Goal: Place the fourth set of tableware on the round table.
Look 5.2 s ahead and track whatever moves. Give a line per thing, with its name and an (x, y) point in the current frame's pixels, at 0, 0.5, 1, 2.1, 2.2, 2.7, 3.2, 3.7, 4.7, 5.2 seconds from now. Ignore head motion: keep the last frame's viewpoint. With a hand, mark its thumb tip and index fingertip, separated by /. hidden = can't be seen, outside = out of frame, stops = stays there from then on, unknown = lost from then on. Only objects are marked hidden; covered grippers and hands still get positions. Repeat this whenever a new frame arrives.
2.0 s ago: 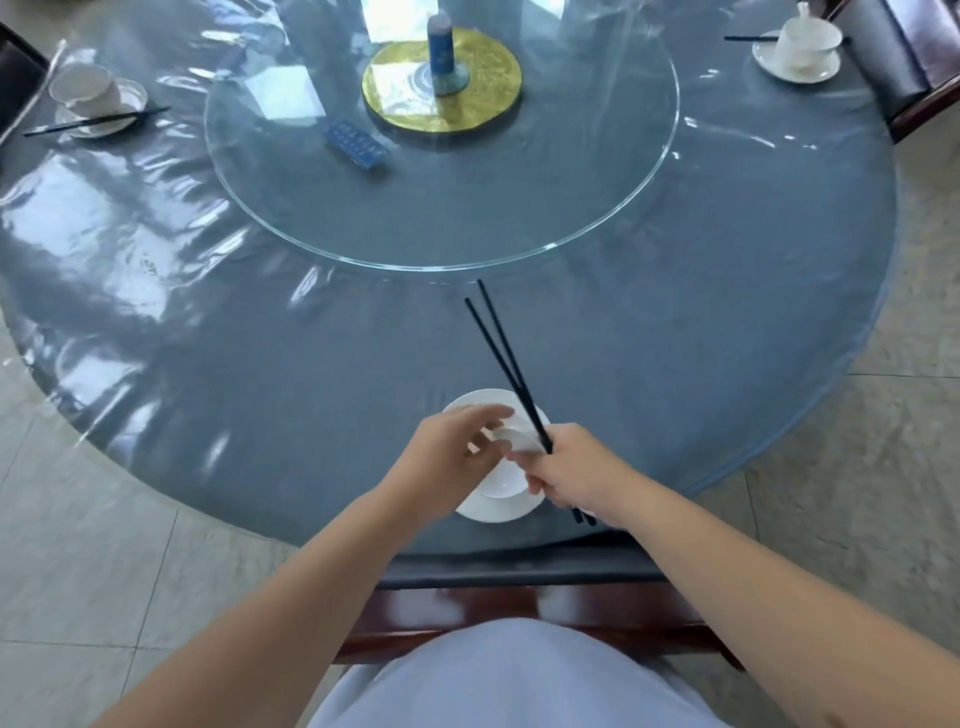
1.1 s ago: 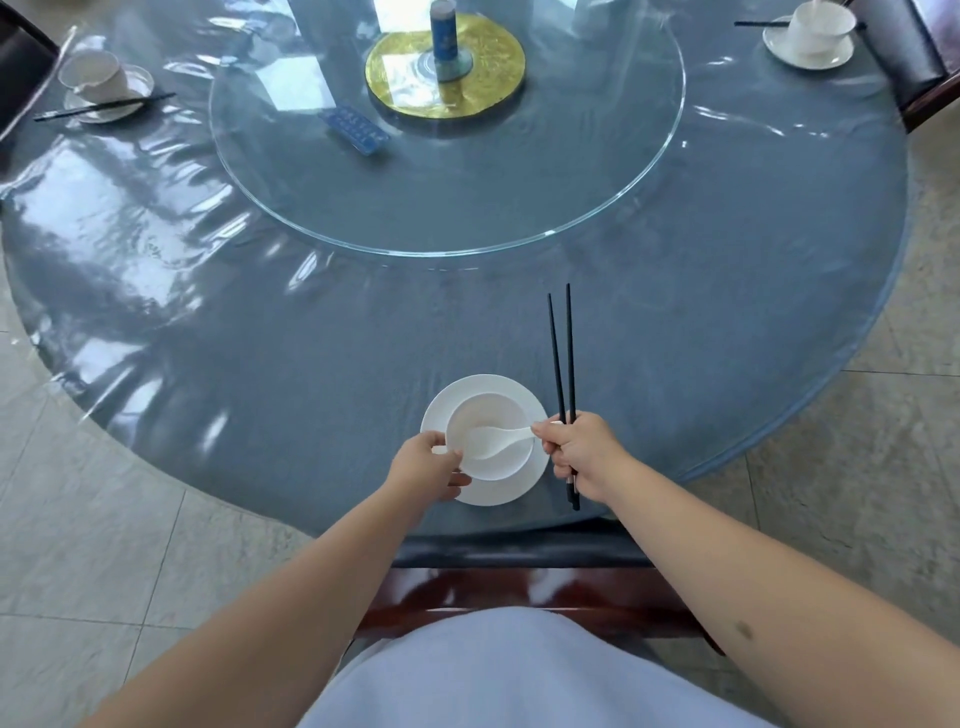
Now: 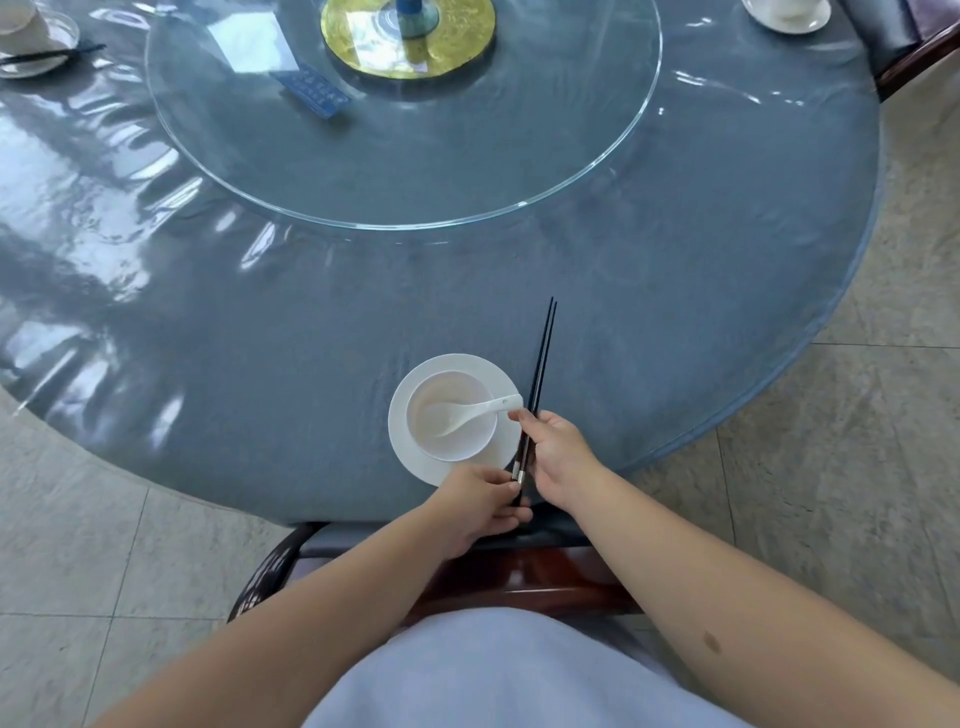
white plate: (456, 420) (456, 420) (458, 421) (459, 391) stops
small white bowl: (451, 416) (451, 416) (453, 415) (457, 387) (457, 387) (456, 387) (469, 387) (470, 387) stops
white ceramic spoon: (466, 413) (466, 413) (468, 413) (470, 382) (469, 382) (470, 383) (482, 384) stops
pair of black chopsticks: (534, 402) (513, 406) (507, 404) (508, 374) (508, 374) (509, 375) (514, 373) stops
left hand: (518, 487)/(522, 486) (506, 488)/(506, 498) (404, 458)/(397, 476) (400, 416)/(396, 416) (404, 405)/(379, 389) (438, 390)/(419, 376) (445, 400)/(434, 387) (443, 402)/(429, 374) (463, 426)/(430, 350) (467, 428)/(429, 350)
right hand: (516, 414)/(509, 421) (506, 425)/(516, 436) (516, 413)/(522, 418) (524, 394)/(522, 397) (530, 403)/(539, 382) (510, 476)/(507, 403) (514, 472)/(511, 398) (517, 471)/(515, 399) (529, 371)/(521, 370) (530, 377)/(527, 374)

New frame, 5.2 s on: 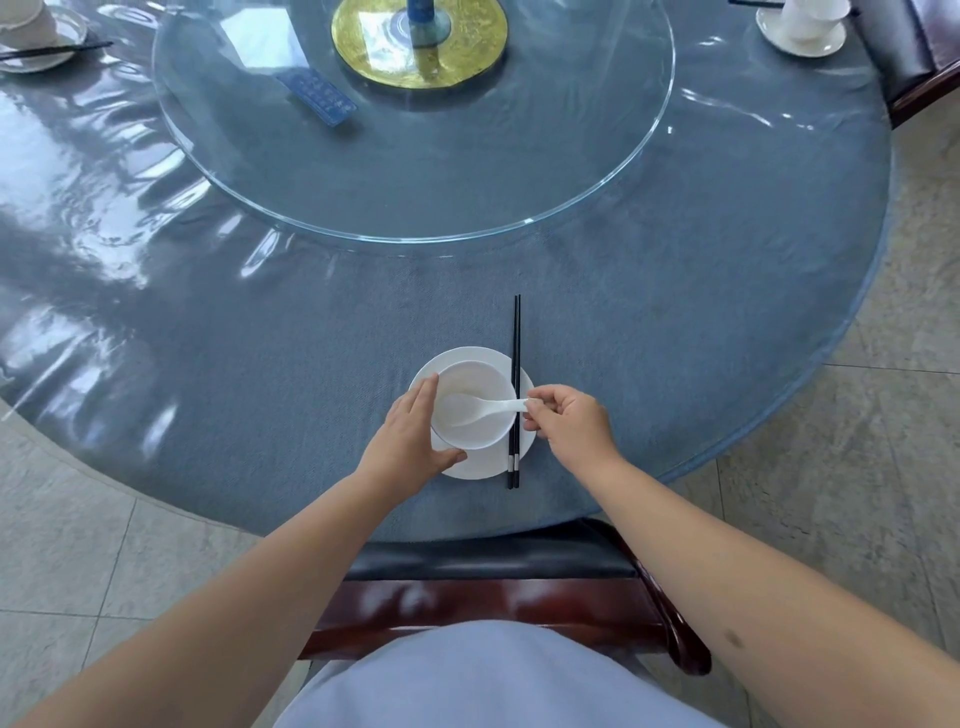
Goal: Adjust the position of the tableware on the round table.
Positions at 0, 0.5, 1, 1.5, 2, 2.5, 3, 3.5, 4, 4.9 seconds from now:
small white bowl: (21, 21) (21, 21) (21, 21) (21, 21) (21, 21) (21, 21) (21, 21) (21, 21) (21, 21) (38, 33)
white ceramic spoon: hidden hidden hidden hidden hidden hidden hidden outside outside (2, 15)
left hand: (463, 451)/(428, 370) (324, 473)/(250, 411) outside outside outside outside outside outside outside outside/(70, 14)
right hand: (529, 402)/(526, 398) (416, 427)/(429, 343) outside outside outside outside outside outside outside (14, 73)/(0, 66)

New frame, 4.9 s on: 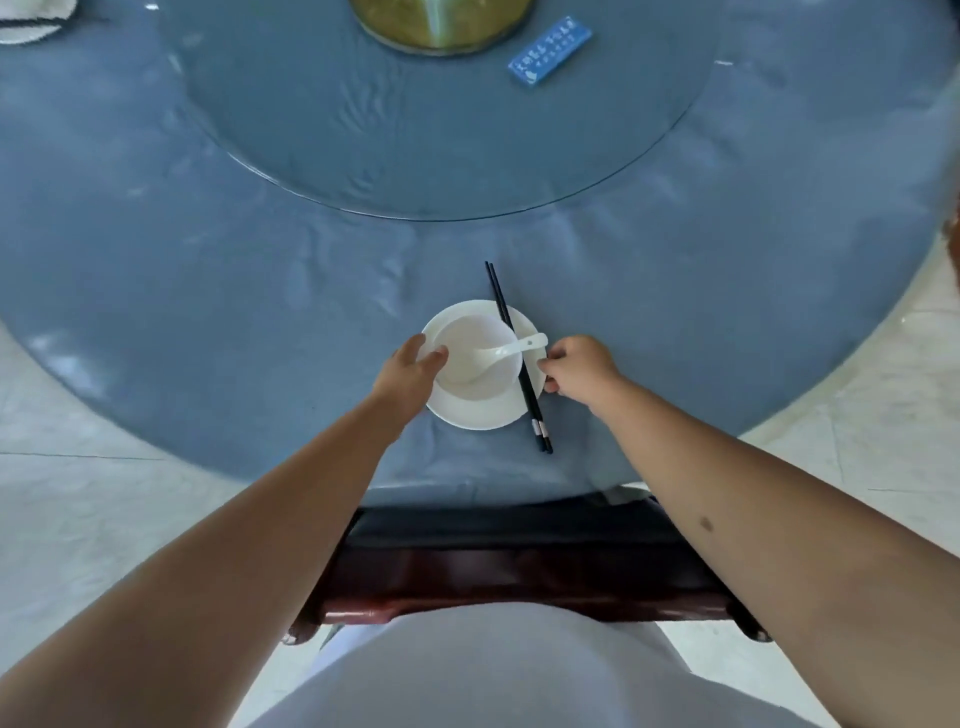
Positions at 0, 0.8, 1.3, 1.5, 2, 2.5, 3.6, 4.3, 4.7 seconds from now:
white plate: (482, 365) (517, 365) stops
small white bowl: (477, 356) (511, 361) (515, 360) (516, 359) (519, 358) (521, 358) (520, 357) (513, 354) (513, 354)
white ceramic spoon: (494, 356) (528, 361) (552, 351) (552, 351) (552, 351) (552, 351) (537, 361) (550, 356) (550, 356)
pair of black chopsticks: (518, 357) (551, 356) (549, 356) (552, 357) (556, 356) (556, 358) (556, 319) stops
left hand: (439, 348)/(426, 338) (480, 348)/(469, 333) (511, 413)/(508, 321) (514, 411)/(508, 319) (522, 408)/(511, 319) (524, 409)/(513, 319) (526, 407)/(496, 317) (142, 613)/(18, 597) outside
right hand: (546, 368)/(545, 378) (577, 372)/(581, 382) (546, 391)/(564, 385) (552, 393)/(561, 399) (559, 395)/(564, 400) (558, 395)/(565, 401) (582, 341)/(582, 346) (218, 564)/(168, 455) outside

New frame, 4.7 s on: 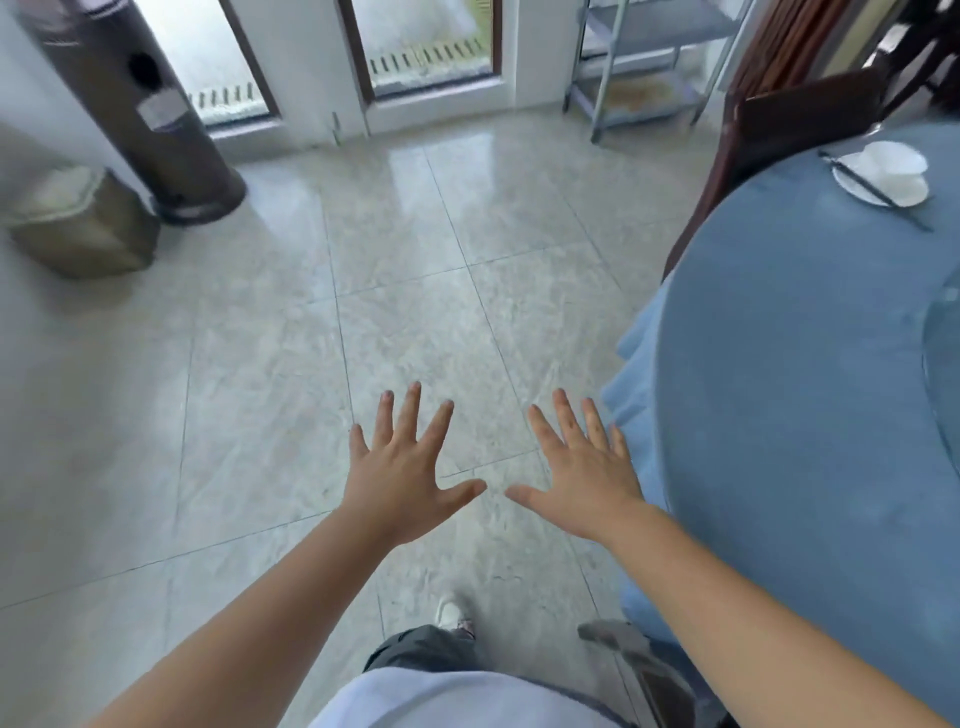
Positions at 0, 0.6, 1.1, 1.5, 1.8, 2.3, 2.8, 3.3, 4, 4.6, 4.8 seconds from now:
pair of black chopsticks: (876, 191) (876, 191) (876, 191) (876, 191) (876, 191) (876, 191) (876, 191) (869, 180) (887, 154) (895, 142) (894, 143)
left hand: (483, 479)/(444, 396) (478, 280)/(460, 228) (550, 128)/(538, 93) (615, 46)/(620, 20) (705, 16)/outside (836, 33)/(886, 24) (877, 77)/(929, 98) (865, 148)/(929, 165) (869, 153)/(931, 172) stops
right hand: (506, 485)/(536, 402) (501, 304)/(532, 261) (559, 149)/(587, 126) (626, 63)/(665, 54) (709, 26)/(756, 19) (824, 50)/(867, 70) (836, 116)/(848, 149) (848, 173)/(835, 186) (845, 176)/(844, 165) (847, 178)/(839, 168) (847, 179)/(835, 177)

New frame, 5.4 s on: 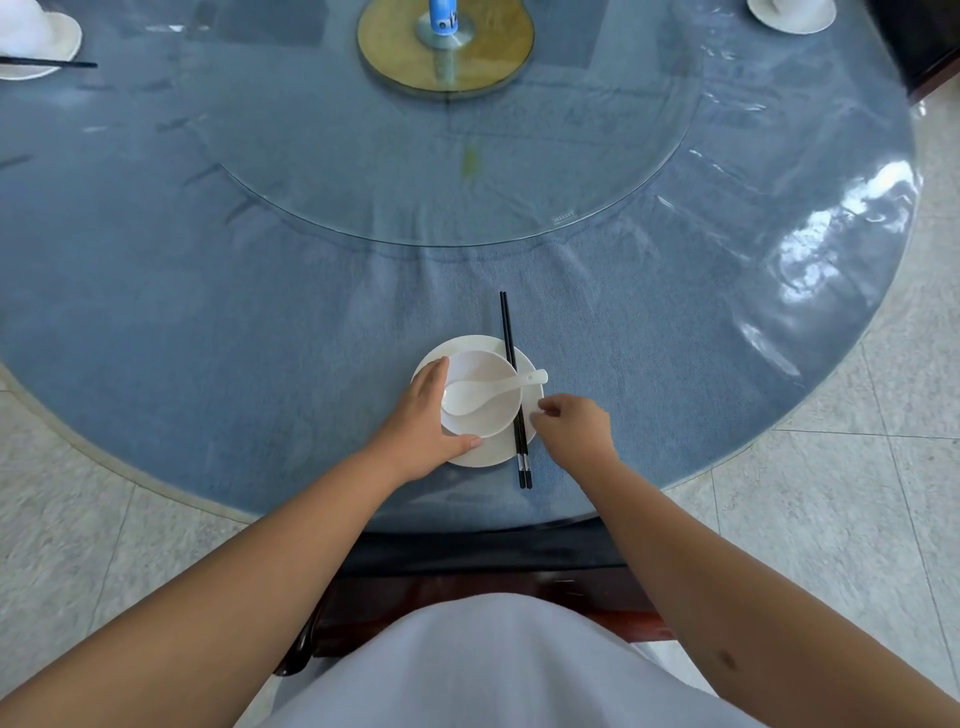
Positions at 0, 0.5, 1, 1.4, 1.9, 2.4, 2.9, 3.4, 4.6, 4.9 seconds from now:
white ceramic spoon: (492, 390) (486, 393) (485, 397) (484, 397) (475, 407) (475, 407) hidden hidden hidden hidden
left hand: (479, 436)/(440, 355) (480, 437)/(439, 355) (477, 440)/(437, 357) (476, 442)/(433, 357) (407, 454)/(347, 373) (123, 620)/outside outside outside outside outside
right hand: (540, 416)/(543, 426) (540, 375)/(532, 378) (540, 387)/(534, 389) (537, 385)/(535, 389) (481, 438)/(502, 342) (153, 599)/(118, 475) outside outside outside outside

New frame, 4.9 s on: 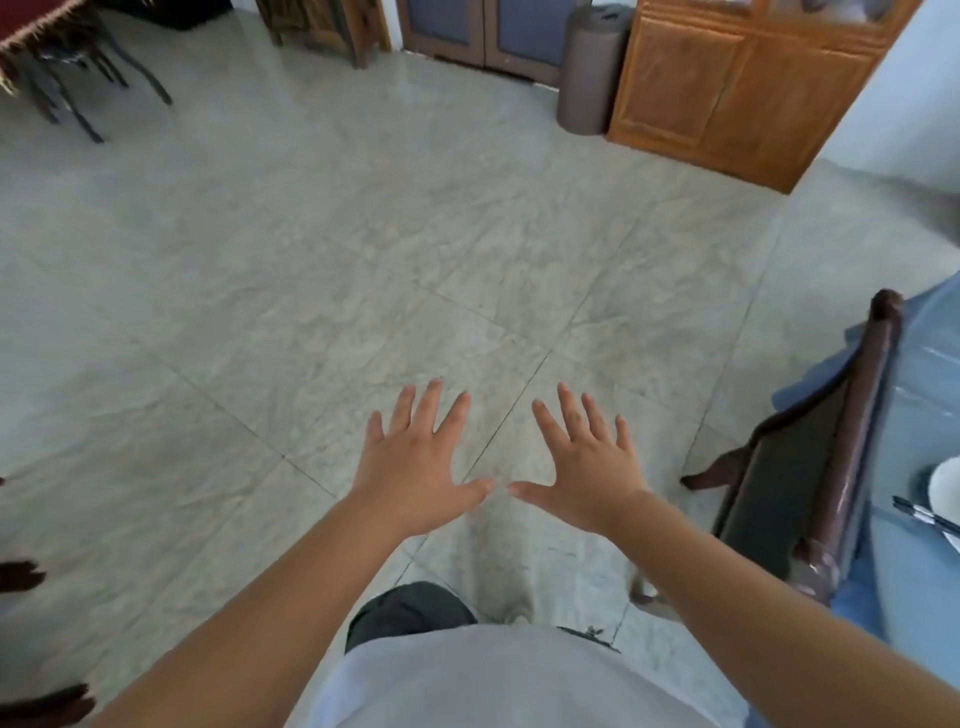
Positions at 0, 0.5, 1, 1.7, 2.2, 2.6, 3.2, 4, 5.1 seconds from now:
pair of black chopsticks: (929, 516) (929, 516) (929, 516) (929, 516) (929, 516) (929, 516) outside outside outside
left hand: (495, 477)/(461, 386) (619, 267)/(634, 215) (881, 362)/outside outside outside outside outside outside outside
right hand: (508, 481)/(541, 395) (629, 299)/(697, 272) (877, 382)/outside outside outside outside outside outside outside

